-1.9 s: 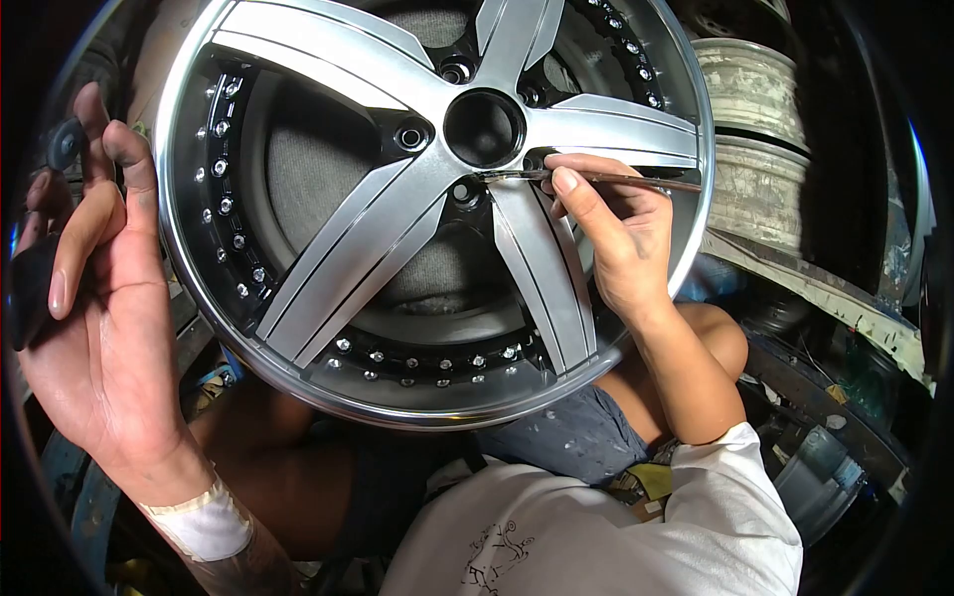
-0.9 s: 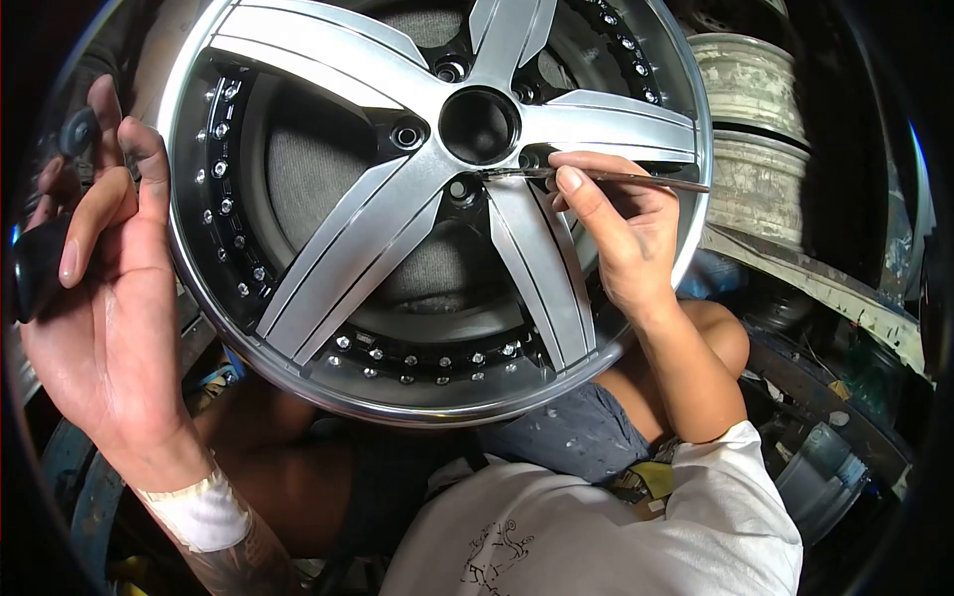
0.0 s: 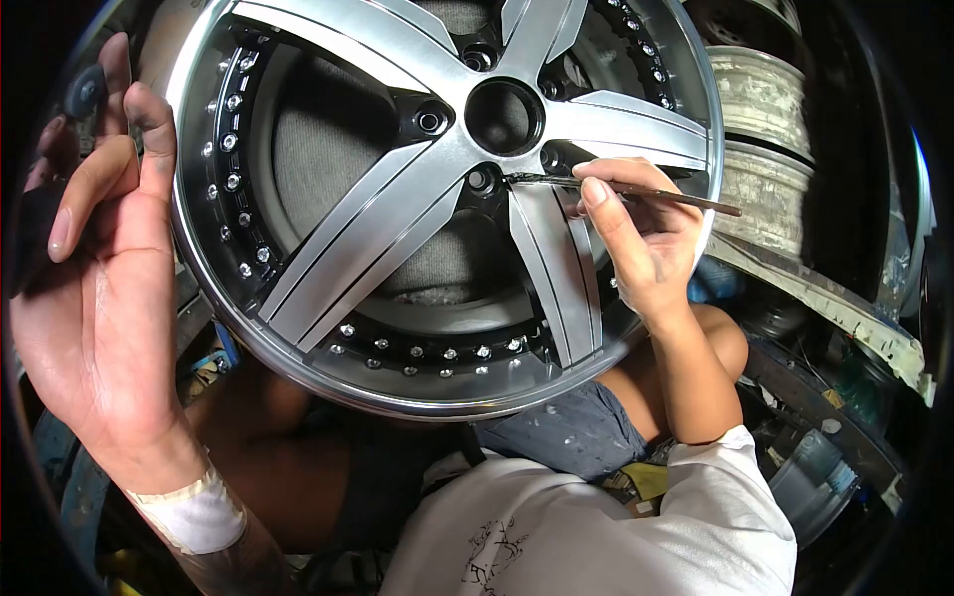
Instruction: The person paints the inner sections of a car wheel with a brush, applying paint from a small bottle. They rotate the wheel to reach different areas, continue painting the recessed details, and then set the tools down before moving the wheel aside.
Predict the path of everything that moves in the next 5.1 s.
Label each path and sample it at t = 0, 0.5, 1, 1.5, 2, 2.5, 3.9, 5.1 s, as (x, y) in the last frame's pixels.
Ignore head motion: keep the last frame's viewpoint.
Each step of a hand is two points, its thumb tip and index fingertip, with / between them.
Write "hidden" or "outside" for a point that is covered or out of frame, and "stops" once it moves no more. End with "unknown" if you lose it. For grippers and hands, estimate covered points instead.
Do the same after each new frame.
silver and black five-spoke wheel: (502, 116) (502, 116) (502, 116) (502, 116) (502, 116) (502, 116) (509, 125) (514, 151)
thin paintbrush: (622, 189) (618, 190) (621, 187) (644, 166) (668, 153) (801, 170) (726, 213) (733, 193)
small black paint bottle: (40, 231) (41, 235) (43, 236) (44, 234) (66, 197) (218, 159) (334, 205) (452, 358)
right hand: (587, 190)/(582, 173) (583, 194)/(580, 174) (591, 190)/(584, 173) (648, 161)/(625, 151) (669, 148)/(644, 136) (807, 169)/(787, 149) (740, 206)/(720, 204) (752, 195)/(731, 185)

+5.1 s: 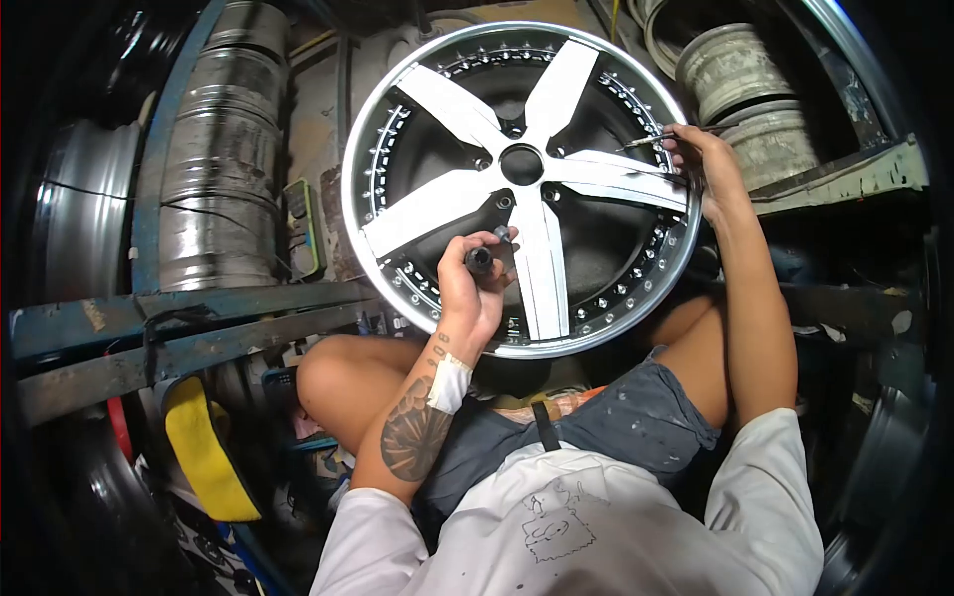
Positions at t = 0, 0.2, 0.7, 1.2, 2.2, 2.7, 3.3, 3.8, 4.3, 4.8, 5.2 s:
thin paintbrush: (666, 136) (674, 135) (686, 183) (678, 150) (590, 147) (573, 156) (559, 157) stops
small black paint bottle: (481, 262) (421, 251) (390, 158) (397, 179) (470, 221) (570, 305) (566, 292) (560, 288) stops
left hand: (472, 240)/(487, 241) (412, 222)/(427, 222) (395, 144)/(404, 149) (407, 167)/(411, 170) (468, 193)/(489, 193) (573, 276)/(593, 285) (566, 266)/(588, 268) (560, 264)/(582, 264) stops
right hand: (677, 128)/(665, 132) (675, 128)/(663, 132) (697, 171)/(682, 176) (680, 133)/(670, 142) (588, 146)/(570, 146) (565, 157)/(559, 160) (547, 161)/(546, 162) stops

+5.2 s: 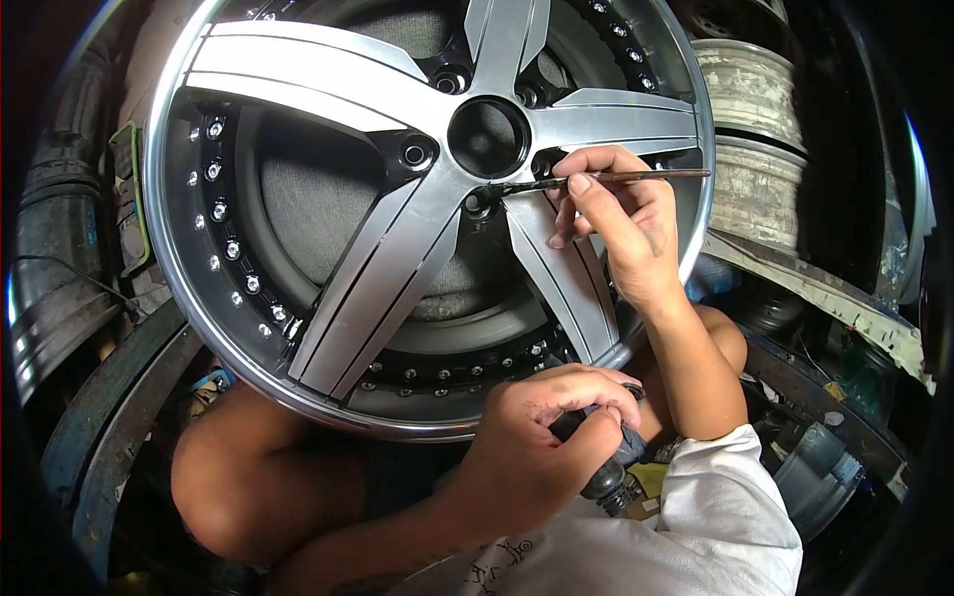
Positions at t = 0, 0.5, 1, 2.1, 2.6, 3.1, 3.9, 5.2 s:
thin paintbrush: (599, 179) (600, 185) (603, 188) (601, 191) (600, 192) (615, 185) (604, 180) (627, 183)
right hand: (577, 180)/(558, 173) (576, 188)/(560, 178) (575, 192)/(561, 179) (571, 193)/(558, 183) (572, 195)/(558, 181) (602, 180)/(579, 175) (574, 175)/(553, 171) (608, 173)/(583, 168)

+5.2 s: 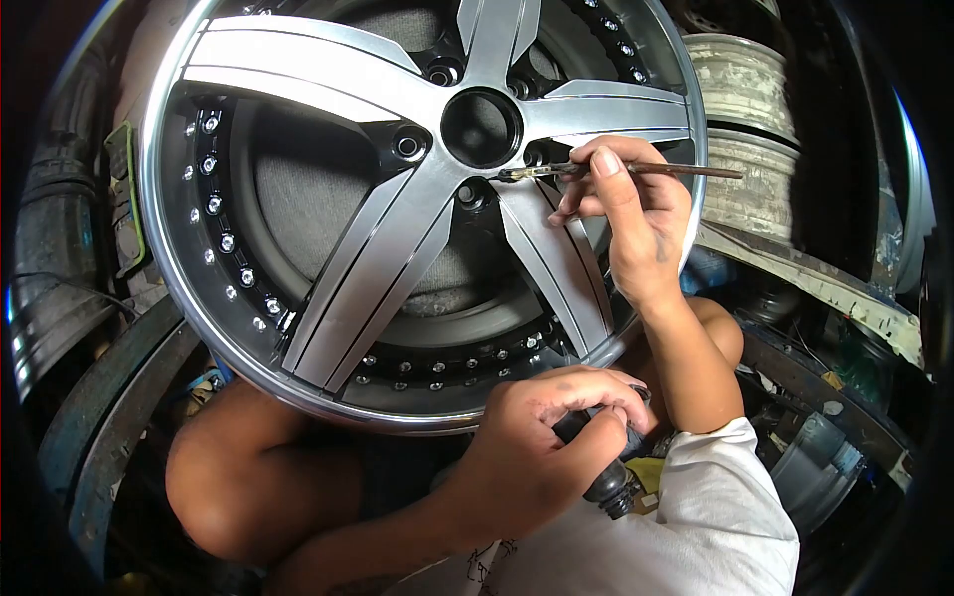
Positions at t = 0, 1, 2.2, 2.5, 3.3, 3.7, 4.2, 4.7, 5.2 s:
thin paintbrush: (619, 168) (604, 185) (606, 190) (607, 190) (608, 194) (608, 192) (613, 182) (664, 144) (712, 147)
right hand: (599, 159)/(574, 155) (570, 180)/(556, 170) (572, 186)/(559, 176) (575, 185)/(561, 175) (572, 184)/(562, 177) (571, 182)/(561, 178) (591, 175)/(574, 168) (687, 130)/(646, 130) (728, 134)/(684, 127)

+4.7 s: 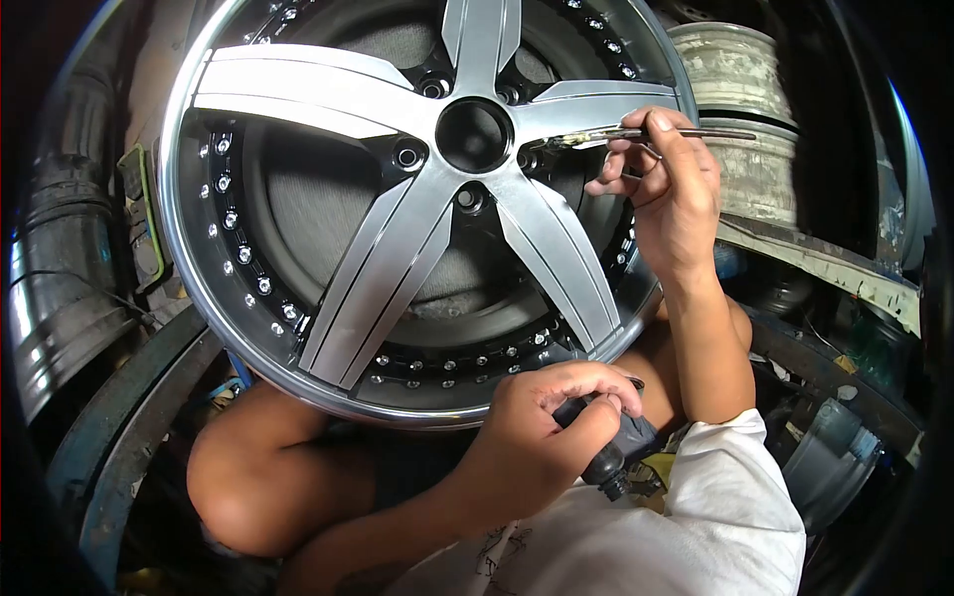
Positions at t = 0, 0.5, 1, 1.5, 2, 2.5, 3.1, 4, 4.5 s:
silver and black five-spoke wheel: (474, 136) (474, 136) (474, 136) (478, 139) (474, 135) (471, 156) stops
thin paintbrush: (644, 134) (691, 132) (770, 192) (733, 238) (718, 203) (714, 71) (651, 181) (563, 186) (561, 192)
small black paint bottle: (599, 454) (595, 446) (419, 362) (324, 203) (298, 220) (401, 322) (550, 412) (602, 408) (601, 432)
left hand: (605, 408)/(628, 417) (610, 405)/(627, 411) (413, 295)/(442, 287) (314, 161)/(341, 165) (301, 181)/(319, 197) (380, 297)/(409, 301) (576, 377)/(583, 400) (621, 363)/(629, 391) (628, 386)/(624, 414)
right hand: (664, 119)/(626, 122) (704, 117)/(662, 116) (773, 179)/(745, 173) (741, 227)/(721, 232) (725, 190)/(706, 194) (710, 64)/(684, 67) (641, 180)/(597, 172) (549, 179)/(537, 177) (555, 180)/(529, 182)

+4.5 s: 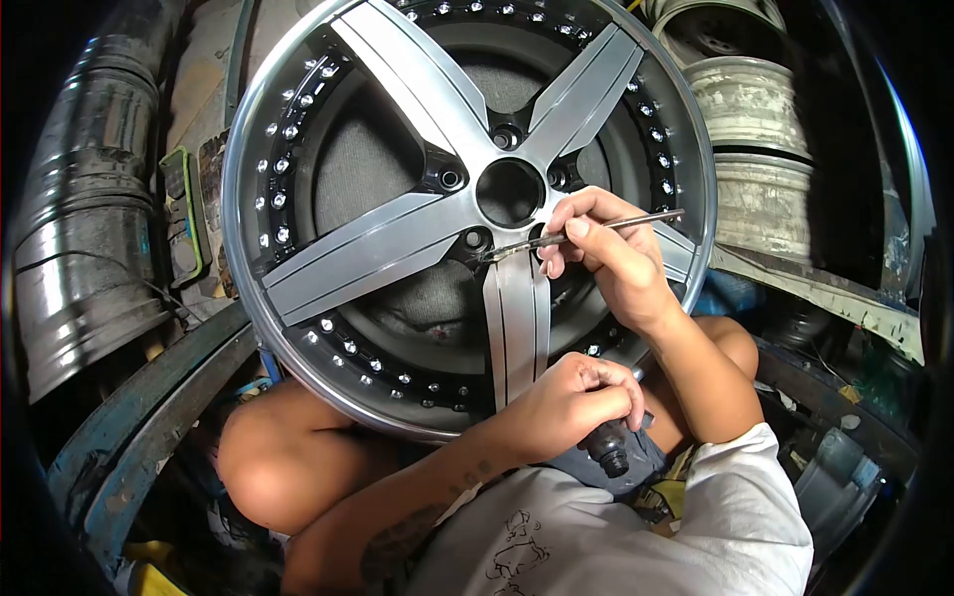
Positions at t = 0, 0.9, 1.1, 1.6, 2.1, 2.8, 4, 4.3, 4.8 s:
thin paintbrush: (581, 234) (583, 255) (617, 239) (604, 239) (575, 237) stops
left hand: (631, 403)/(627, 428) (620, 398)/(620, 423) (616, 398)/(618, 422) (617, 399)/(619, 423) (614, 399)/(616, 423) (610, 403)/(613, 427) stops
right hand: (576, 224)/(555, 224) (564, 260)/(557, 245) (606, 235)/(591, 227) (596, 236)/(581, 228) (559, 243)/(549, 228) (552, 244)/(543, 229) (552, 242)/(540, 230) unknown

